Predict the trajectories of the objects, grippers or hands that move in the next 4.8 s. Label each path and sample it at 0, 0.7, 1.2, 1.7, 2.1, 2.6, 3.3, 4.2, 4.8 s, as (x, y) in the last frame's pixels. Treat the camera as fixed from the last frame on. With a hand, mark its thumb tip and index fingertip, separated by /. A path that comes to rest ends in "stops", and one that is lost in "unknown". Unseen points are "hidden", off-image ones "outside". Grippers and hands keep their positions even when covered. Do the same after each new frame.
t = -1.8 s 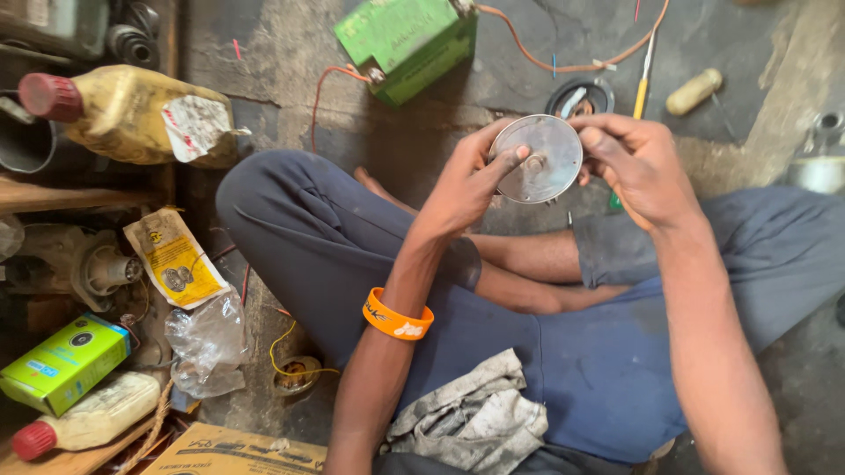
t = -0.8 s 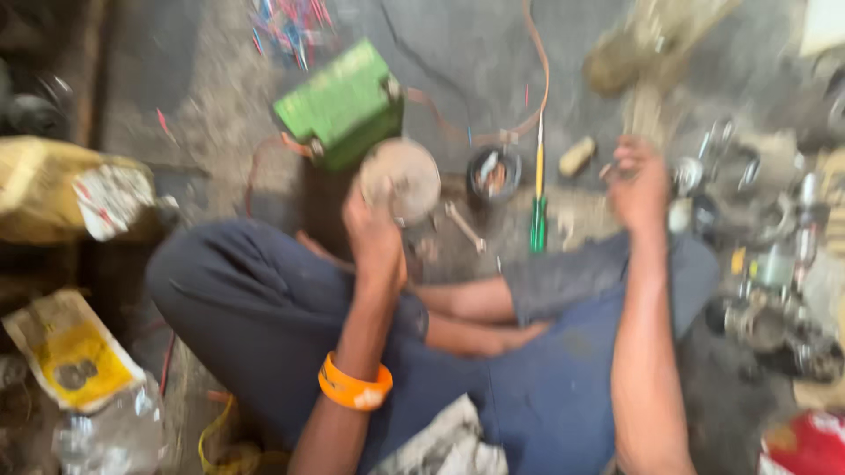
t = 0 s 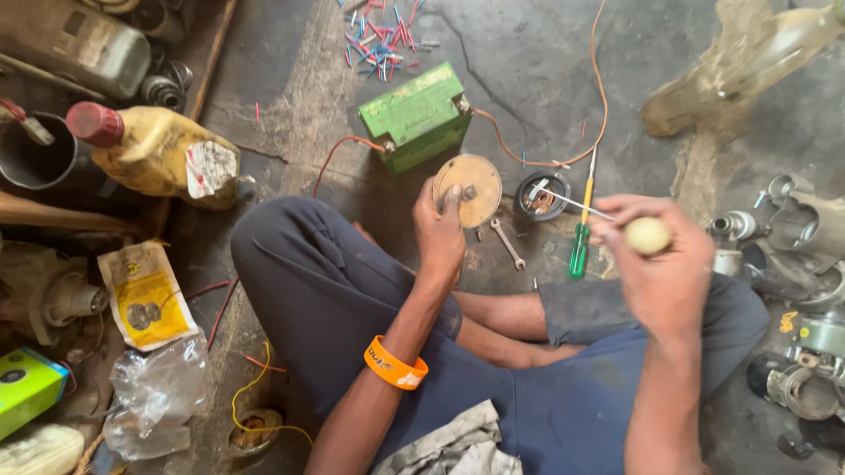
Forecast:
round metal diaphragm disc: (467, 190) (486, 196) (487, 194) (491, 197) (502, 204) (501, 199) (476, 186) (488, 188) (487, 190)
wooden-handled awl: (631, 228) (570, 224) (577, 227) (572, 223) (566, 226) (583, 223) (541, 238) (524, 236) (535, 234)
left hand: (458, 189)/(461, 180) (476, 194)/(475, 178) (475, 195)/(473, 176) (478, 198)/(479, 176) (485, 204)/(488, 178) (481, 196)/(479, 173) (465, 184)/(464, 167) (479, 193)/(475, 167) (471, 191)/(472, 168)
right hand: (607, 229)/(617, 219) (555, 217)/(560, 211) (569, 219)/(572, 218) (561, 216)/(566, 217) (555, 219)/(562, 222) (563, 215)/(568, 219) (529, 235)/(537, 239) (514, 239)/(516, 230) (523, 237)/(521, 228)

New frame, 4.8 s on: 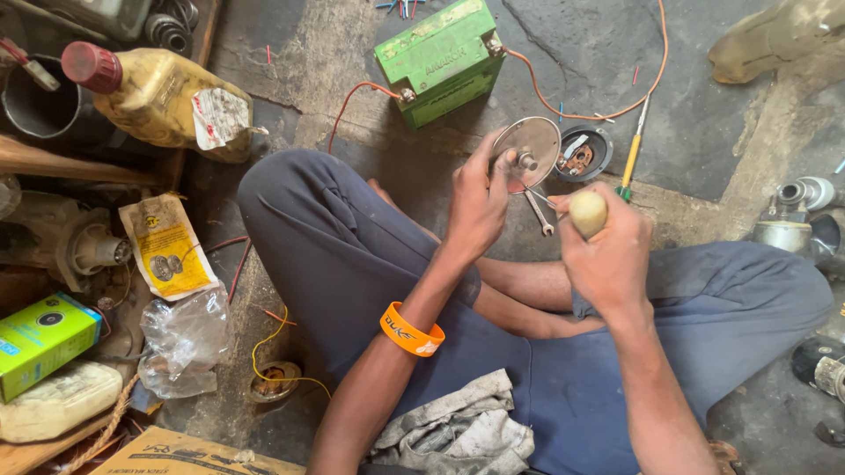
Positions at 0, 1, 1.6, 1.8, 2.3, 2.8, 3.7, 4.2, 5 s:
round metal diaphragm disc: (526, 154) (515, 157) (542, 177) (541, 177) (553, 188) (541, 184) (542, 175) (549, 175) (528, 156)
wooden-handled awl: (581, 208) (642, 216) (628, 195) (625, 196) (630, 191) (671, 190) (566, 228) (582, 220) (600, 197)
left hand: (507, 155)/(509, 128) (504, 156)/(503, 134) (533, 174)/(534, 151) (532, 174)/(533, 152) (542, 180)/(545, 163) (535, 175)/(543, 166) (530, 178)/(532, 174) (533, 172)/(530, 154) (515, 153)/(514, 140)
right hand: (566, 210)/(565, 201) (614, 200)/(619, 200) (602, 185)/(605, 185) (598, 183)/(602, 181) (599, 185)/(604, 182) (636, 182)/(646, 177) (555, 230)/(556, 214) (557, 222)/(562, 205) (583, 197)/(584, 192)

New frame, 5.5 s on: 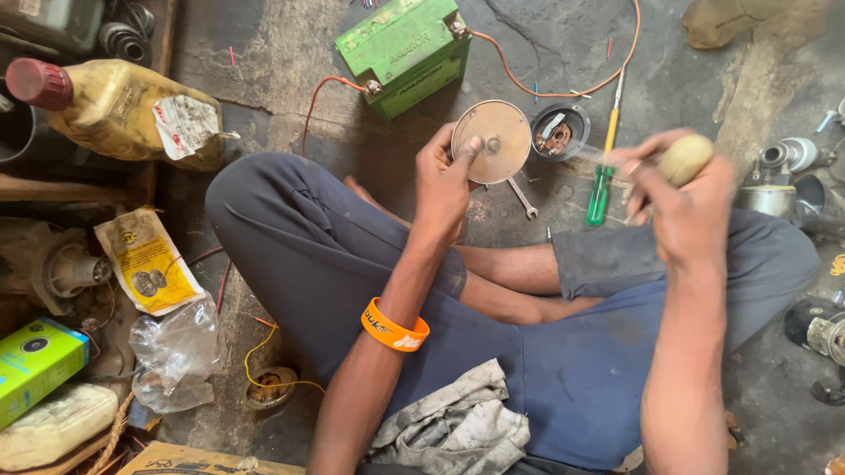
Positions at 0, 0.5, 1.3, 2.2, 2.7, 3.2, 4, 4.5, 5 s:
round metal diaphragm disc: (491, 141) (522, 160) (563, 196) (493, 157) (520, 173) (538, 180) (466, 131) (455, 134) (503, 161)
wooden-handled awl: (669, 161) (652, 168) (634, 150) stops
left hand: (480, 140)/(485, 129) (500, 156)/(519, 141) (539, 189)/(557, 180) (479, 153)/(484, 144) (505, 168)/(511, 161) (520, 175)/(529, 167) (451, 134)/(458, 121) (441, 135)/(447, 124) (492, 157)/(499, 147)
right hand: (629, 168)/(637, 160) (615, 174)/(639, 144) (583, 248)/(556, 140) (576, 166)/(600, 116) (564, 168)/(567, 125) (584, 190)/(561, 127) (607, 144)/(602, 129) (534, 188)/(527, 176) (559, 164)/(555, 153)

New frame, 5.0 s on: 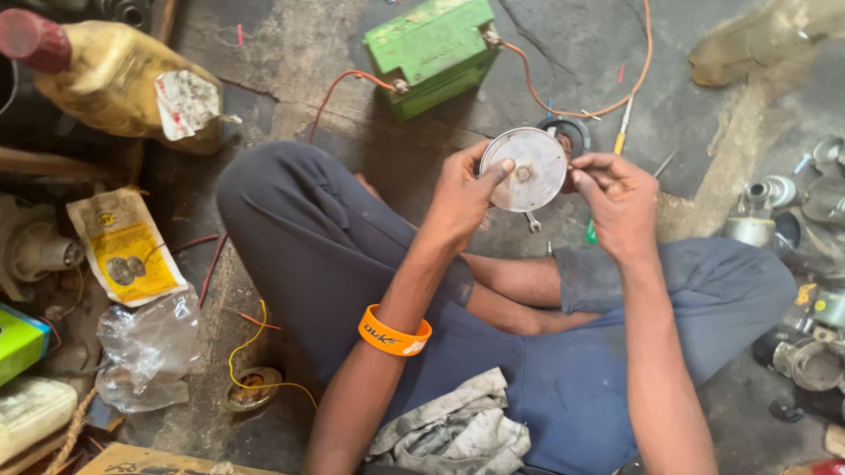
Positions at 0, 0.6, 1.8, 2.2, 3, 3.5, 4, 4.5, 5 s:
round metal diaphragm disc: (523, 169) (539, 181) (530, 181) (531, 181) (533, 232) (558, 213) (490, 145) (461, 131) (495, 140)
left hand: (515, 164)/(522, 155) (530, 173)/(540, 164) (520, 171)/(524, 159) (518, 171)/(521, 155) (525, 222)/(528, 211) (554, 213)/(567, 180) (483, 162)/(481, 120) (458, 148)/(443, 108) (489, 156)/(478, 118)
right hand: (575, 177)/(573, 166) (581, 181)/(578, 165) (575, 186)/(571, 168) (557, 188)/(560, 171) (568, 233)/(578, 215) (590, 179)/(585, 156) (549, 201)/(544, 194) (493, 195)/(496, 181) (532, 174)/(525, 167)

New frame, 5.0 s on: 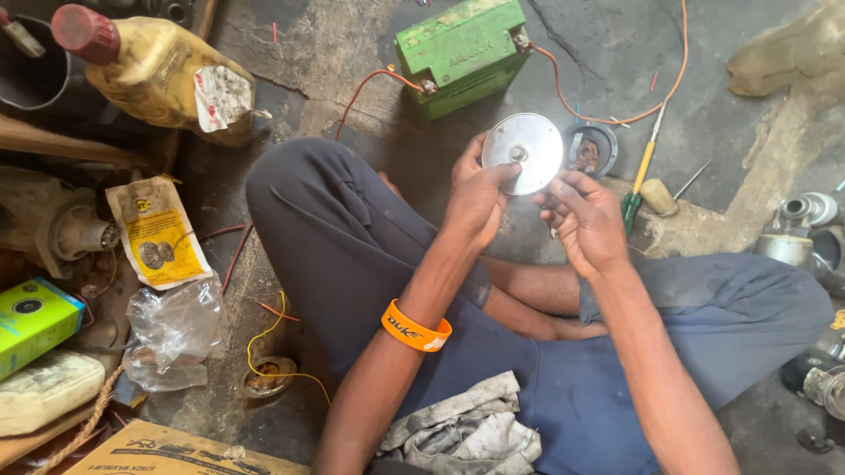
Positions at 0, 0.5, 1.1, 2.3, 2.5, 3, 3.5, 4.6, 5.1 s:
round metal diaphragm disc: (522, 153) (530, 156) (533, 155) (530, 217) (539, 219) (560, 151) (555, 154) (553, 158) (564, 158)
black round horn housing: (589, 150) (589, 150) (589, 150) (589, 150) (589, 150) (589, 150) (589, 150) (606, 145) (702, 148)
left hand: (516, 168)/(506, 131) (525, 170)/(514, 131) (530, 171)/(517, 128) (532, 221)/(523, 188) (533, 221)/(518, 186) (553, 164)/(546, 121) (551, 163)/(541, 122) (549, 161)/(550, 131) (555, 160)/(563, 123)
right hand: (557, 186)/(551, 180) (563, 187)/(550, 179) (563, 191)/(556, 185) (531, 250)/(524, 241) (536, 245)/(525, 255) (559, 190)/(548, 196) (558, 191)/(549, 190) (617, 157)/(626, 130) (739, 138)/(693, 127)

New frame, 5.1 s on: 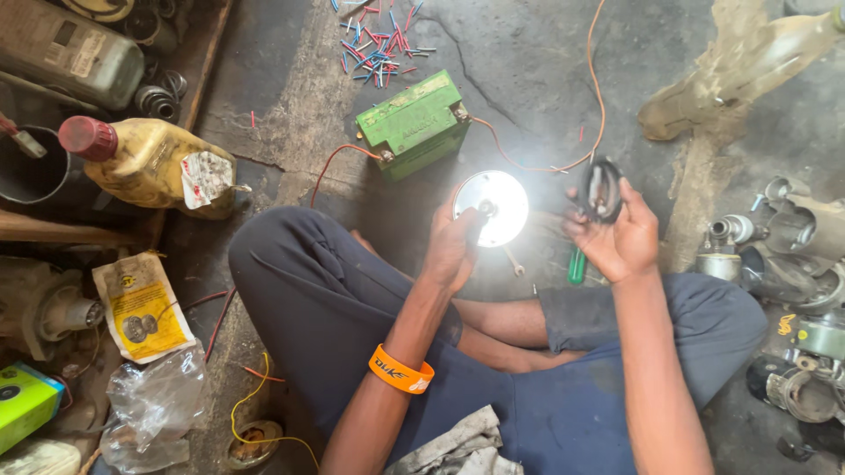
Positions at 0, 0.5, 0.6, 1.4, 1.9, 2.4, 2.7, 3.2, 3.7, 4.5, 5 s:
round metal diaphragm disc: (490, 208) (500, 222) (503, 220) (501, 221) (504, 225) (508, 223) (512, 224) (505, 213) (503, 212) (505, 216) (518, 241)
black round horn housing: (601, 191) (601, 184) (601, 190) (586, 194) (575, 195) (560, 210) (546, 220) (533, 225) (532, 226) (533, 228) (543, 237)
left hand: (482, 211)/(485, 180) (498, 223)/(502, 200) (499, 223)/(502, 200) (499, 228)/(496, 200) (504, 228)/(502, 201) (494, 216)/(504, 199) (492, 214)/(506, 202) (496, 219)/(506, 206) (499, 221)/(507, 206) (502, 221)/(511, 209) (498, 211)/(516, 213)
right hand: (627, 181)/(591, 175) (655, 171)/(595, 162) (653, 171)/(588, 168) (634, 177)/(568, 169) (608, 189)/(557, 174) (531, 241)/(548, 181) (510, 237)/(537, 193) (502, 240)/(524, 199) (504, 242)/(524, 199) (505, 246)/(522, 200) (529, 270)/(526, 201)

